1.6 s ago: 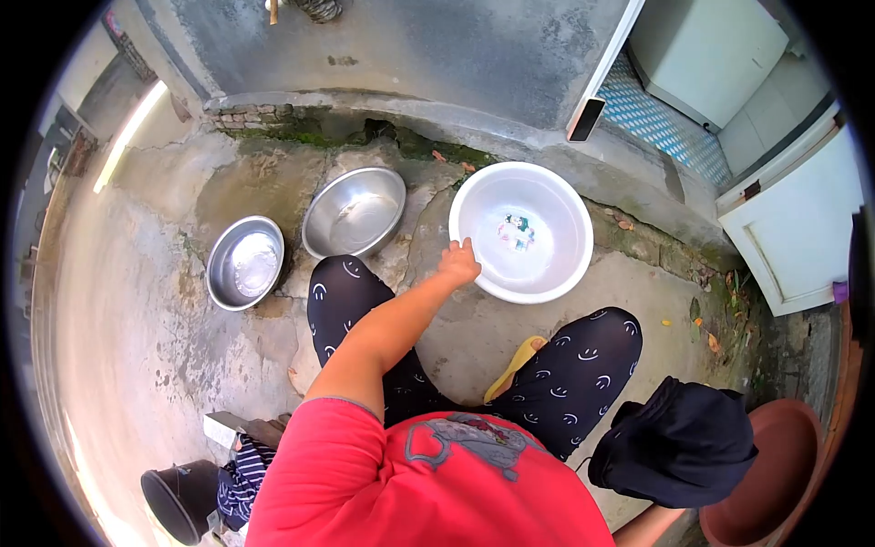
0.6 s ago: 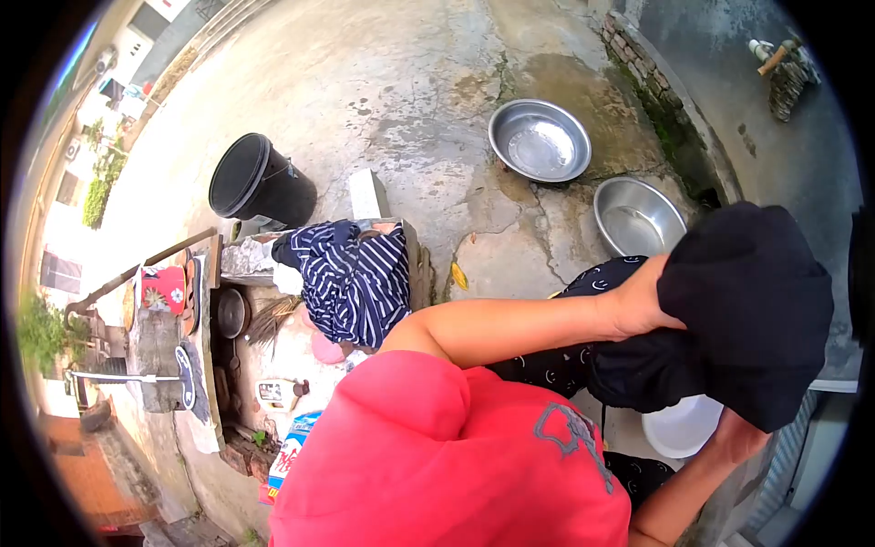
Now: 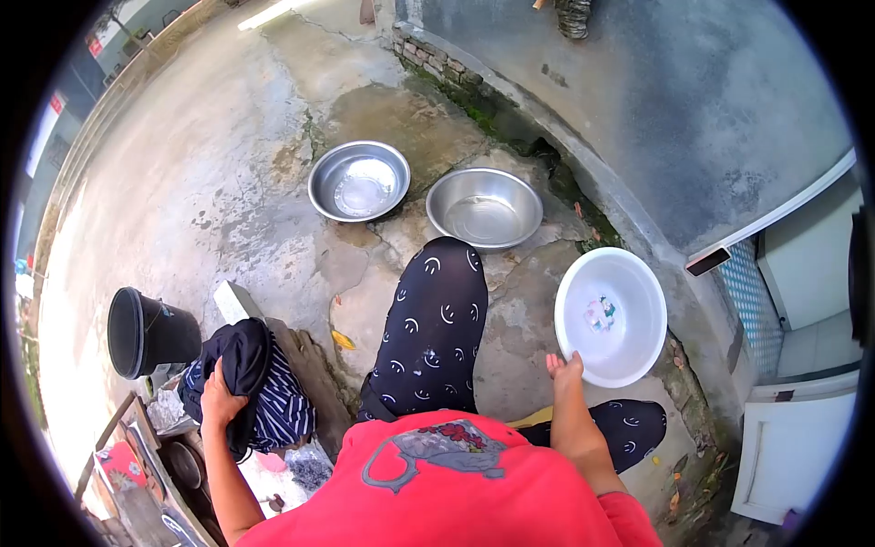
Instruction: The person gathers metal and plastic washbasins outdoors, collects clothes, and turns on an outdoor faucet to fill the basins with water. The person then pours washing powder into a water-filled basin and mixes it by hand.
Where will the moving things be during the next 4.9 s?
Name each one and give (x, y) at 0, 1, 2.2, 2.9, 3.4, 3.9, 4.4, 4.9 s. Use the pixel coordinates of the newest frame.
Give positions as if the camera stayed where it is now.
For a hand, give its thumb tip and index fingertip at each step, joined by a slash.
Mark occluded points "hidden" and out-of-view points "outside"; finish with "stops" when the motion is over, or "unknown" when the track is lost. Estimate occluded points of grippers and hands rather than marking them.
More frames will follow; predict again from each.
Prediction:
white plastic basin: (610, 317) (480, 149) (460, 125) (436, 129) (458, 155) (472, 204) (490, 204) (490, 204)
large metal basin: (484, 208) (484, 208) (484, 208) (493, 192) (606, 135) (517, 116) (519, 131) (523, 111)
left hand: (247, 397)/(218, 353) (443, 195)/(446, 195) (436, 167)/(433, 169) (412, 174)/(406, 172) (432, 202)/(427, 199) (457, 229)/(454, 231) (461, 133)/(454, 163) (490, 130)/(500, 142)
right hand: (574, 348)/(565, 354) (525, 187)/(521, 195) (578, 100)/(586, 99) (514, 224)/(517, 229) (663, 207)/(664, 204) (550, 154)/(551, 159) (548, 151)/(548, 154) (583, 161)/(576, 160)

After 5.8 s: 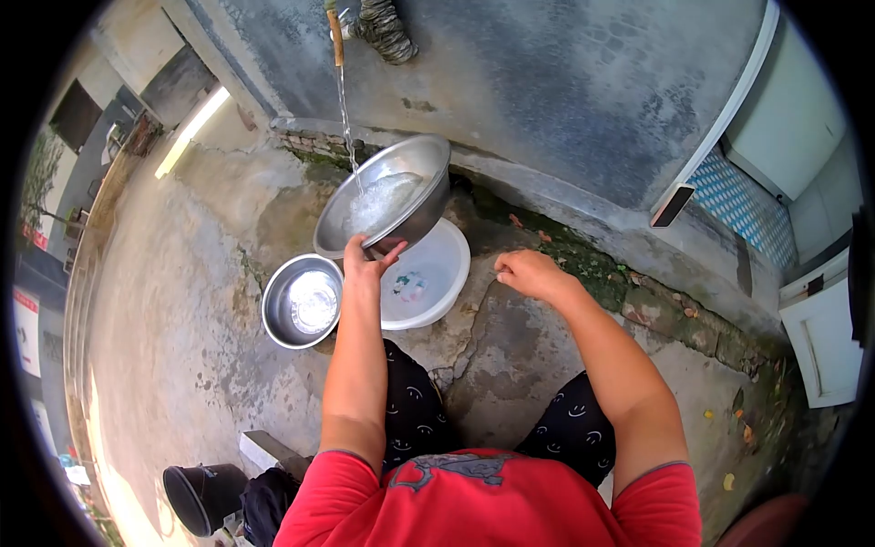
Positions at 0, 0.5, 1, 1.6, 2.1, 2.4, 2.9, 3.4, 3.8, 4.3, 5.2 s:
large metal basin: (384, 198) (377, 198) (357, 203) (351, 208) (360, 191) (362, 185) (367, 186) (362, 194) (356, 197) (358, 202) (507, 266)
faucet with orange spout: (332, 11) (332, 11) (332, 11) (332, 11) (332, 11) (332, 11) outside outside outside (333, 25) outside
left hand: (367, 232)/(382, 233) (365, 231)/(379, 231) (353, 237)/(361, 232) (347, 245)/(358, 242) (352, 246)/(361, 242) (350, 245)/(359, 240) (356, 245)/(367, 241) (354, 247)/(364, 243) (349, 247)/(359, 244) (348, 251)/(355, 246) (452, 301)/(465, 292)
right hand: (503, 274)/(503, 267) (496, 276)/(497, 269) (469, 267)/(471, 258) (414, 195)/(432, 175) (444, 140)/(462, 125) (366, 6)/outside outside outside outside outside (589, 283)/(593, 271)

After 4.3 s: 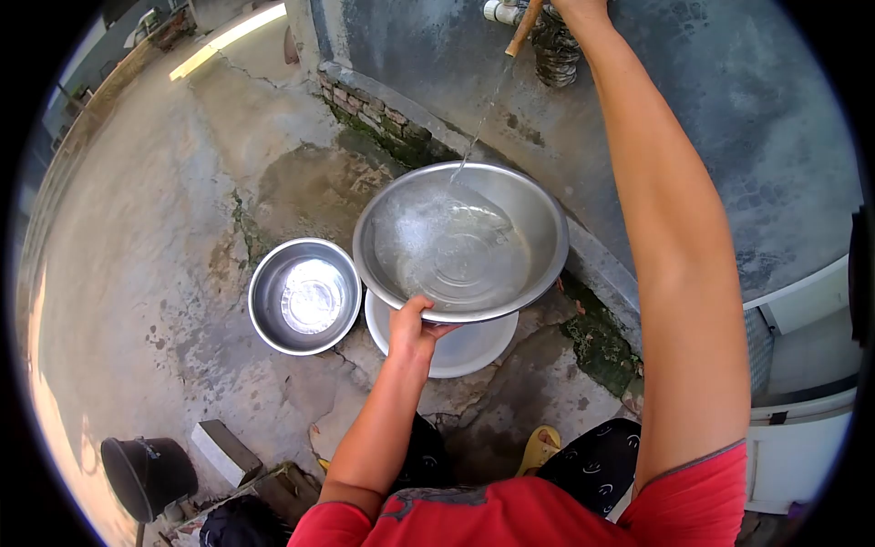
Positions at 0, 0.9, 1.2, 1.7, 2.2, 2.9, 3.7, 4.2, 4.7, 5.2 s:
large metal basin: (461, 242) (600, 365) (597, 401) (571, 407) (560, 411) stops
faucet with orange spout: (537, 4) outside stops
left hand: (429, 301)/(428, 287) (551, 407)/(553, 389) (553, 434)/(552, 422) (529, 434)/(526, 417) (522, 434)/(511, 419) (623, 502)/(626, 494) (620, 461)/(621, 461) (618, 542)/(613, 542) (620, 475)/(624, 470) (626, 475)/(625, 477)
right hand: outside (664, 414)/(662, 397) (641, 444)/(641, 432) (598, 453)/(604, 442) (587, 454)/(593, 449) (676, 516)/(675, 507) (658, 516)/(654, 519) outside (644, 489)/(641, 484) (654, 506)/(647, 501)

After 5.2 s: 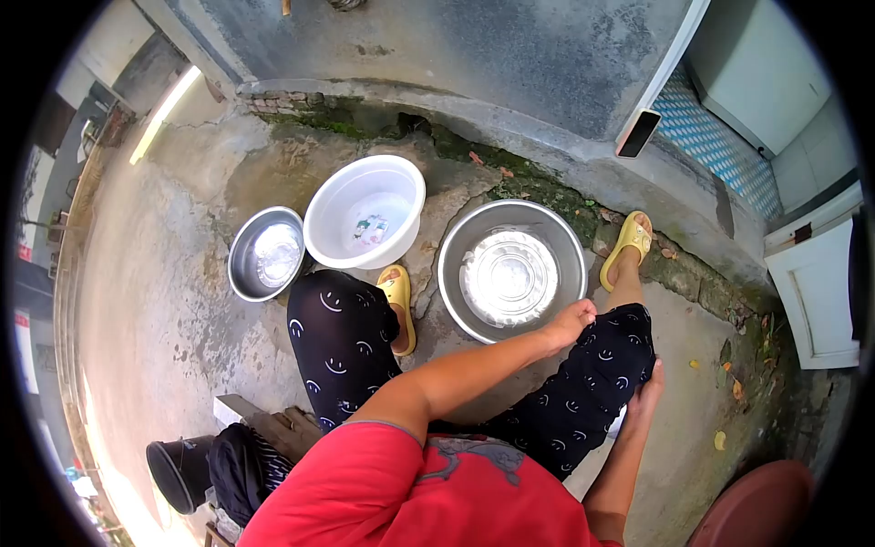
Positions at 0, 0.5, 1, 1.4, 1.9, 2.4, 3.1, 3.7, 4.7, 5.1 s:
left hand: (592, 313)/(592, 316) (278, 264)/(287, 261) (355, 261)/(355, 264) (324, 249)/(321, 247) (326, 287)/(336, 283) (320, 288)/(329, 286) (308, 340)/(304, 337) (298, 345)/(294, 347) (363, 419)/(355, 412) (506, 355)/(499, 351)
right hand: (659, 355)/(649, 350) (480, 326)/(476, 319) (408, 313)/(404, 303) (416, 314)/(413, 299) (415, 292)/(408, 287) (423, 291)/(411, 293) (374, 341)/(384, 329) (383, 327)/(382, 312) (726, 386)/(714, 382) (609, 408)/(620, 406)

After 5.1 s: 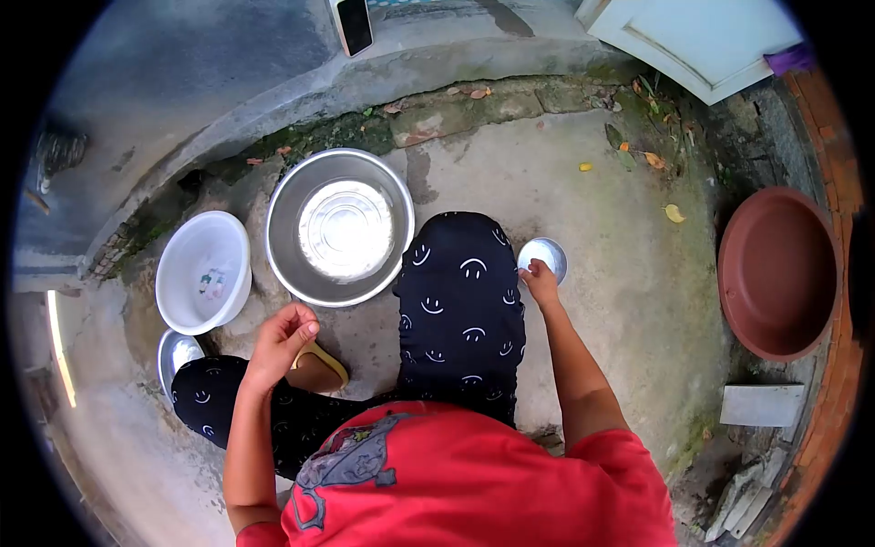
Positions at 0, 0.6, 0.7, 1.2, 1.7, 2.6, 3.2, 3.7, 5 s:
small round metal container of washing powder: (543, 261) (531, 229) (514, 201) (484, 169) stops
left hand: (318, 323)/(313, 324) (323, 299)/(320, 302) (324, 298)/(322, 301) (323, 298)/(320, 303) (325, 299)/(324, 304) (282, 310)/(285, 295) (276, 328)/(287, 303) (274, 325)/(284, 301) (258, 319)/(266, 292)
right hand: (521, 269)/(532, 258) (507, 237)/(507, 229) (495, 213)/(493, 209) (472, 189)/(471, 184) (460, 191)/(460, 180) (351, 218)/(344, 216) (351, 249)/(346, 246) (349, 234)/(340, 225) (343, 257)/(327, 254)

